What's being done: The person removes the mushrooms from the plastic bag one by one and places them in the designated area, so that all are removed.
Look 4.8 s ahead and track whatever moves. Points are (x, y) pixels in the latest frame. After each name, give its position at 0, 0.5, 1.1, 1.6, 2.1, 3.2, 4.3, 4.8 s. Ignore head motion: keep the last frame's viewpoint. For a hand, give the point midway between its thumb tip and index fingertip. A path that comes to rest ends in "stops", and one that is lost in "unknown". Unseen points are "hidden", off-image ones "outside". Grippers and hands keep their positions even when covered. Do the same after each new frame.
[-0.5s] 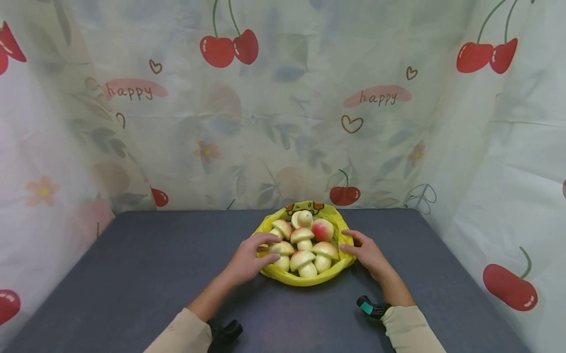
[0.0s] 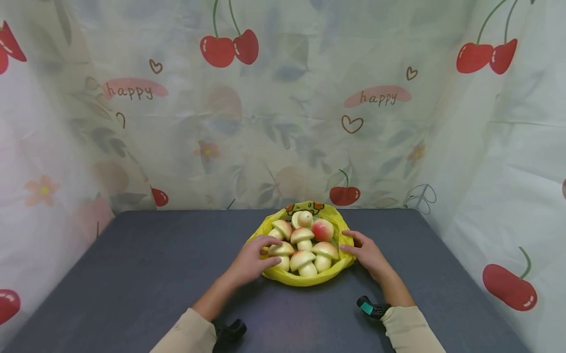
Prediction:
cream toy mushroom: (282, 254) (283, 255) (284, 256) (285, 256) (284, 256) (275, 238) (236, 221) (235, 221)
left hand: (282, 248) (285, 248) (288, 252) (290, 254) (289, 254) (275, 237) (239, 219) (239, 218)

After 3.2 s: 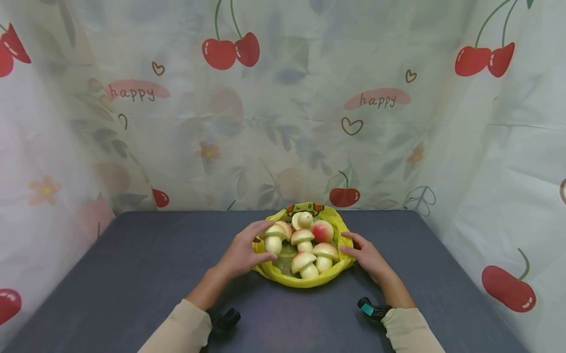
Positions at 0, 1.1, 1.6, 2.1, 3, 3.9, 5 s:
cream toy mushroom: (275, 238) (236, 222) stops
left hand: (275, 237) (239, 220) (239, 219) (240, 220) (240, 221) (253, 217) (284, 227)

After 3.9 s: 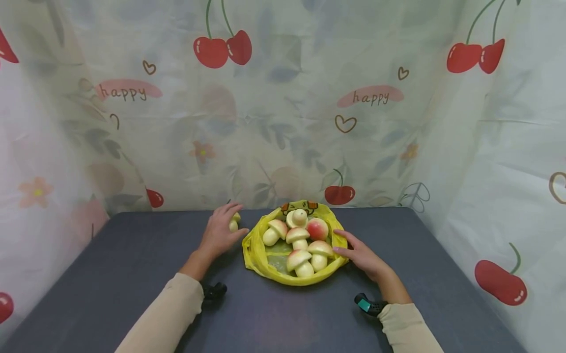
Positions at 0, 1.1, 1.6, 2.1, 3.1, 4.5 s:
cream toy mushroom: (275, 231) (275, 231) (278, 231) (277, 231) (260, 228) (205, 239)
left hand: (248, 216) (279, 226) (280, 228) (279, 227) (264, 225) (211, 235)

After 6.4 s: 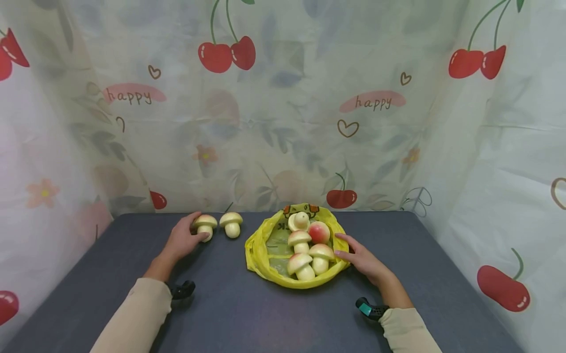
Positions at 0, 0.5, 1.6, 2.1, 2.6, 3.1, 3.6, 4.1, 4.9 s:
left hand: (207, 220) (206, 221) (207, 221) (207, 221) (207, 220) (225, 221) (254, 233) (279, 246) (303, 257)

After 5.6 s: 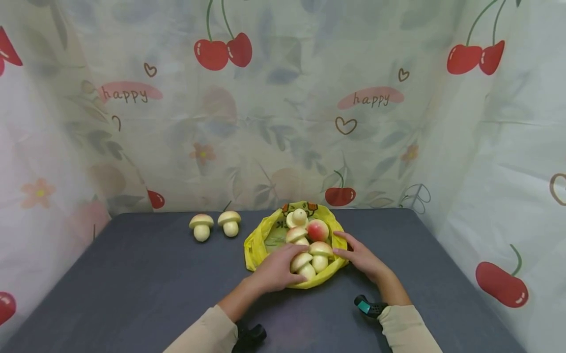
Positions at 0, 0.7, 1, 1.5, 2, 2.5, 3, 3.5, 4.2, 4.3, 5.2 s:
cream toy mushroom: (303, 266) (303, 268) (299, 260) (272, 249) (244, 238) (212, 228) (185, 231) (172, 240) (174, 233) (174, 234) (177, 229)
left hand: (308, 260) (311, 260) (305, 255) (279, 243) (252, 234) (221, 224) (192, 226) (180, 234) (177, 229) stops

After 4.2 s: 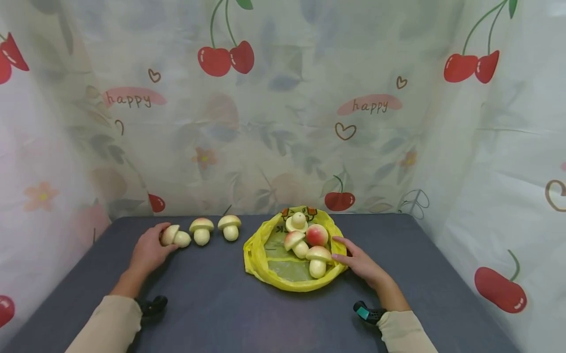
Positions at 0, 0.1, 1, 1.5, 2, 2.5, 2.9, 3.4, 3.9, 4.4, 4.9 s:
left hand: (178, 232) (177, 232) (176, 230) (177, 230) (180, 227) (198, 222) (216, 223) (240, 224) (262, 223) (284, 229) (297, 234)

